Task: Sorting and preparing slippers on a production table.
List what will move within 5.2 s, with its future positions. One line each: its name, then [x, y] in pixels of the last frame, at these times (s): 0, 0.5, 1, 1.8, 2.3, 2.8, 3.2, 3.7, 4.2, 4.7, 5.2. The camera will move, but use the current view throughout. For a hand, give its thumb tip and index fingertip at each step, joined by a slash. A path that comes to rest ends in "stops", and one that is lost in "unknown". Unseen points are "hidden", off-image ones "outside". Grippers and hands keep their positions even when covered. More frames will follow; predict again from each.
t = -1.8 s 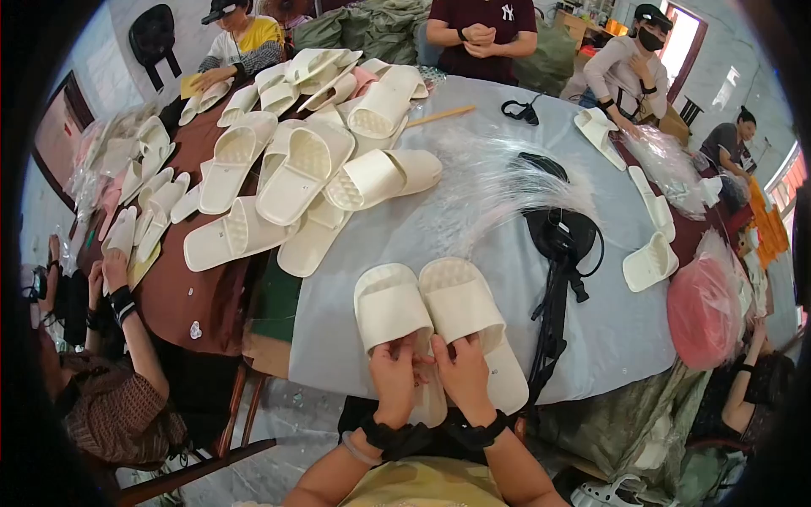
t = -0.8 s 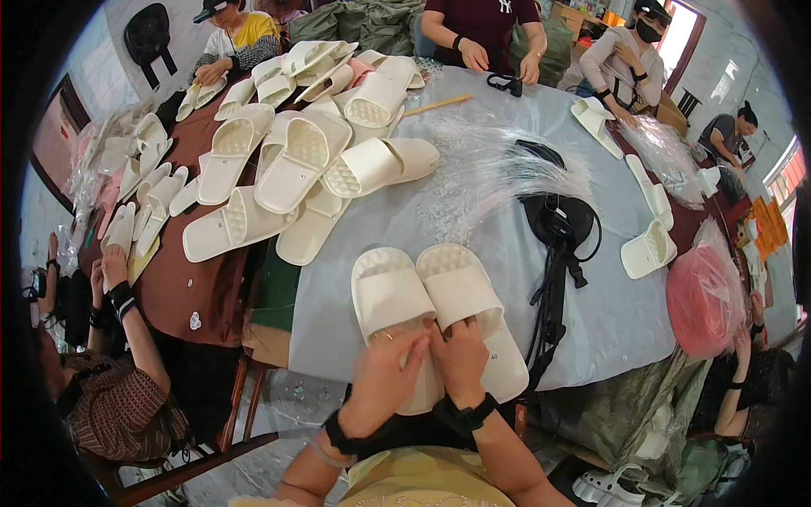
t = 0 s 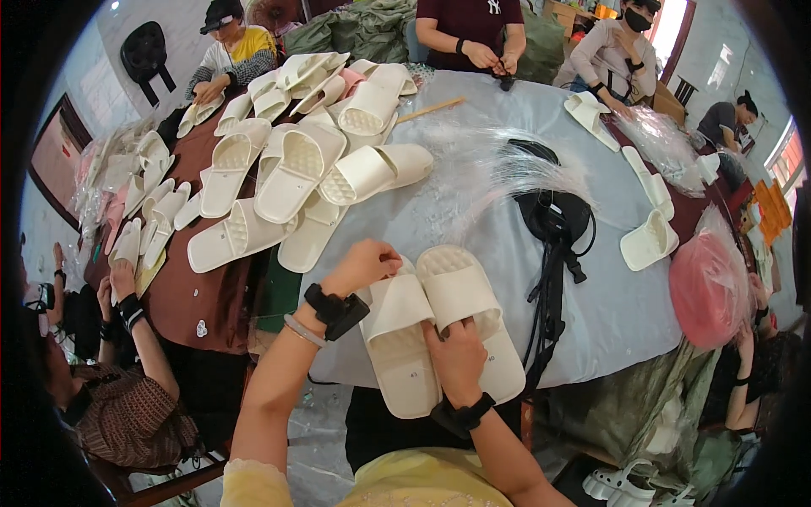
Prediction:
cream slide slipper, size 40: [469, 317] [470, 319] [470, 319] [469, 319] [470, 318] [471, 319] [471, 319] [470, 321] [469, 322] [469, 311] [475, 336]
thin clear plastic tie: hidden hidden hidden hidden [355, 271] [360, 271] [383, 251] [433, 251] [433, 261] [437, 254] [441, 245]
left hand: [401, 265]/[397, 265] [426, 397]/[416, 365] [427, 379]/[409, 338] [426, 372]/[424, 339] [349, 271]/[359, 266] [350, 276]/[359, 276] [372, 242]/[378, 243] [430, 255]/[435, 246] [421, 266]/[424, 265] [405, 249]/[415, 242] [433, 245]/[439, 238]
right hand: [428, 324]/[443, 322] [427, 327]/[447, 315] [428, 324]/[449, 317] [428, 331]/[449, 317] [425, 329]/[451, 318] [425, 328]/[449, 317] [427, 328]/[447, 317] [430, 337]/[441, 331] [428, 337]/[438, 327] [458, 362]/[468, 327] [442, 249]/[444, 242]

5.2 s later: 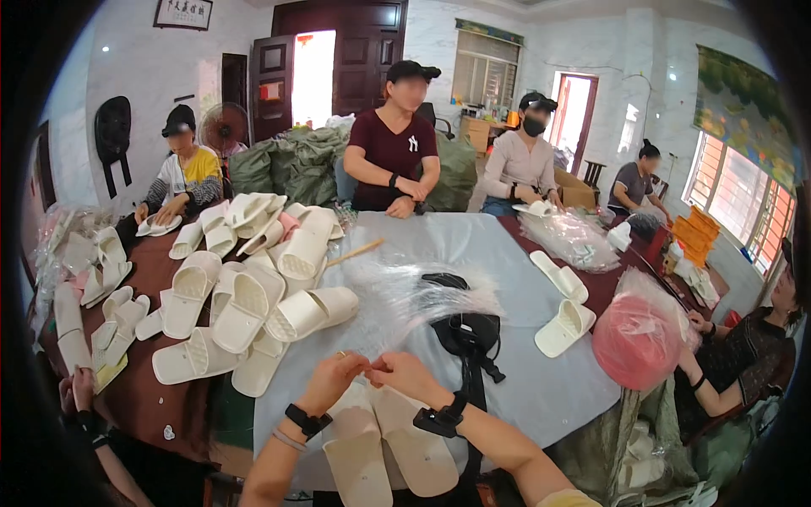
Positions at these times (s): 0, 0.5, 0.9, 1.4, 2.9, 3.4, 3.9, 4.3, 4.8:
thin clear plastic tie: [369, 369] [369, 355] [367, 377] [375, 387] [386, 393] stops
left hand: [362, 369]/[366, 363] [345, 369]/[356, 355] [359, 386]/[367, 377] [368, 394]/[369, 389] [378, 397]/[384, 396] [379, 398]/[381, 397] [378, 397]/[378, 394] stops
right hand: [370, 372]/[372, 366] [386, 346]/[380, 350] [381, 375]/[373, 377] [386, 386]/[381, 386] [397, 391]/[391, 385] stops

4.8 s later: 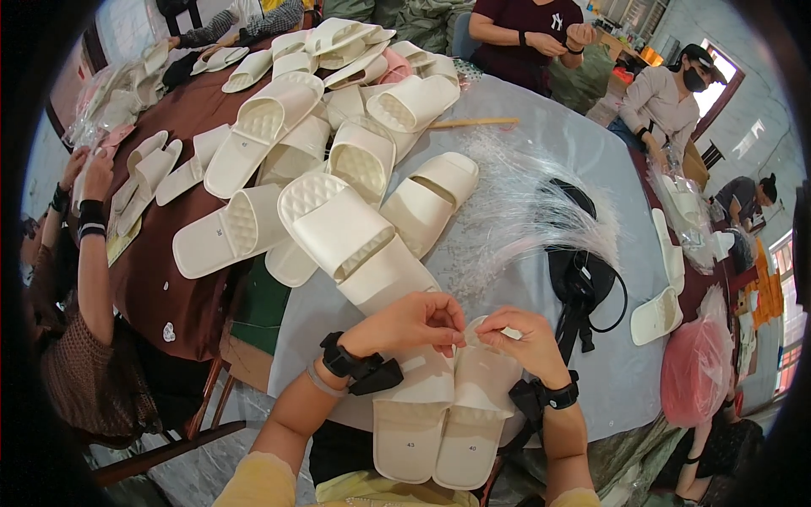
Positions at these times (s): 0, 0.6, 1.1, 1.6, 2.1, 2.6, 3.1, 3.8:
right hand: [484, 339]/[480, 329] [479, 342]/[476, 332] [477, 344]/[475, 336] [471, 342]/[471, 332] [469, 341]/[468, 331] [467, 338]/[465, 330] [464, 339]/[462, 331] [475, 339]/[476, 333]

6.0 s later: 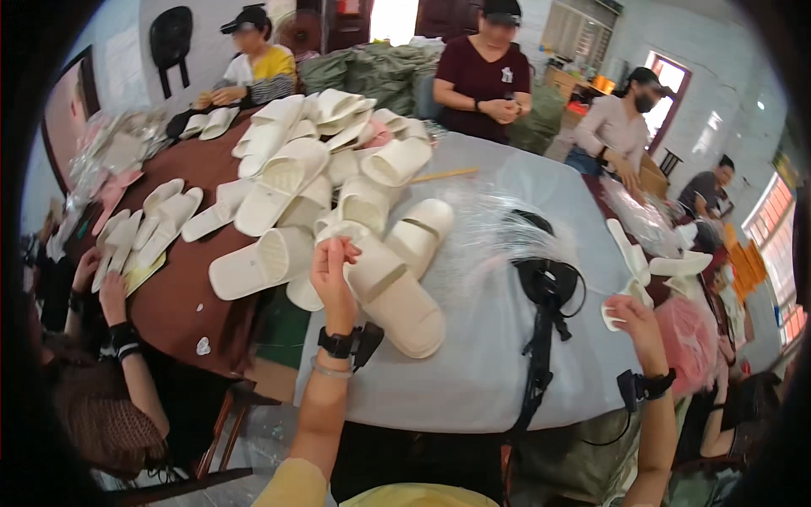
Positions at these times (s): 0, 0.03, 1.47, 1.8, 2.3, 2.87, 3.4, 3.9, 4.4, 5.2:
cream slide slipper, size 38: [370, 266] [370, 266] [404, 259] [463, 325] [477, 416] [397, 364] [406, 369] stops
cream slide slipper, size 38: [408, 317] [408, 317] [498, 338] [601, 359] [462, 357] [479, 375] stops
thin clear plastic tie: hidden hidden hidden hidden hidden hidden [458, 284] [411, 374] [426, 417] [451, 480]
left hand: [351, 250]/[358, 247] [337, 244]/[343, 241] [427, 285]/[404, 237] [451, 340]/[455, 291] [394, 264]/[395, 245] [407, 332]/[412, 294] [413, 364]/[424, 322] [414, 364]/[426, 324] [413, 315]/[415, 296] [407, 490]/[413, 485]
right hand: [619, 307]/[611, 303] [603, 306]/[594, 302] [565, 348]/[552, 345] [645, 337]/[647, 329] [461, 297]/[460, 285] [484, 290]/[487, 288] [461, 288]/[475, 294] [416, 394]/[419, 388] outside [474, 475]/[465, 471]

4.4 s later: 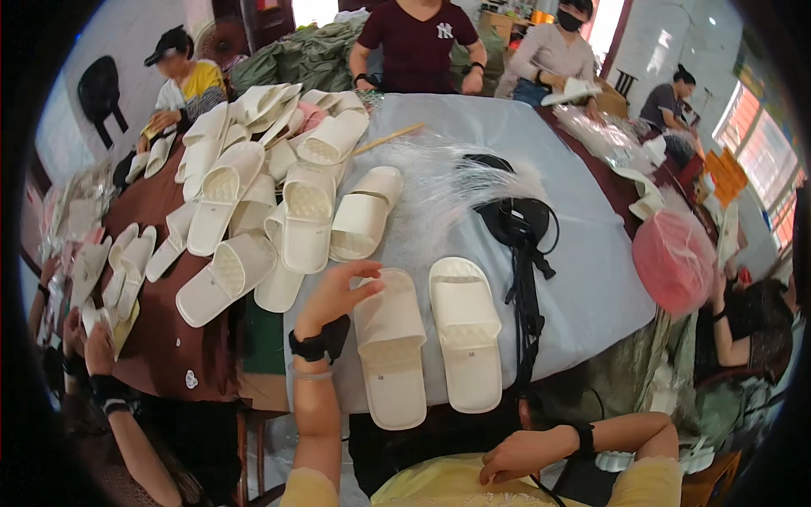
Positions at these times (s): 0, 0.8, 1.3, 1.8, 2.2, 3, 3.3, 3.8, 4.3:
thin clear plastic tie: [420, 393] [462, 452] [470, 446] [438, 441] [368, 452] hidden hidden hidden [438, 314]
left hand: [380, 290]/[379, 269] [420, 472]/[427, 464] [431, 426]/[446, 426] [391, 410]/[411, 409] [339, 411]/[344, 400] [379, 349]/[383, 352] [383, 345]/[390, 343] [390, 357]/[395, 349] [433, 323]/[432, 300]
right hand: [494, 480]/[485, 478] [485, 442]/[475, 440] [485, 474]/[471, 473] [485, 471]/[475, 472] [507, 467]/[502, 468] [438, 300]/[437, 295] [396, 304]/[394, 302] [394, 294]/[394, 292] [453, 323]/[451, 319]

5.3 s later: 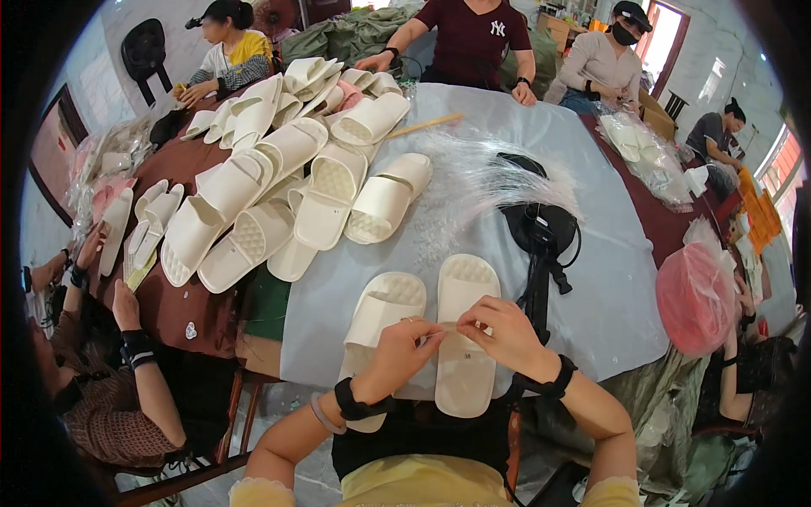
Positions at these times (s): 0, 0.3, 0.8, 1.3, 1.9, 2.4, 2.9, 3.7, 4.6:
cream slide slipper, size 38: [466, 336] [469, 335] [462, 351] [456, 358] [454, 355] [444, 349] [445, 349] [480, 306] [480, 306]
thin clear plastic tie: [450, 327] [454, 311] hidden hidden hidden [429, 288] [428, 272] [446, 257] [445, 255]
left hand: [444, 339]/[444, 331] [445, 347]/[442, 344] [444, 348]/[448, 341] [447, 350]/[449, 344] [448, 351]/[440, 344] [396, 285]/[405, 280] [398, 253]/[403, 262] [437, 254]/[440, 263] [444, 265]/[444, 262]
right hand: [466, 327]/[466, 322] [476, 284]/[476, 284] [468, 303]/[472, 309] [469, 319]/[465, 324] [465, 314]/[459, 312] [463, 296]/[467, 301] [457, 276]/[458, 270] [454, 270]/[454, 258] [451, 253]/[451, 231]

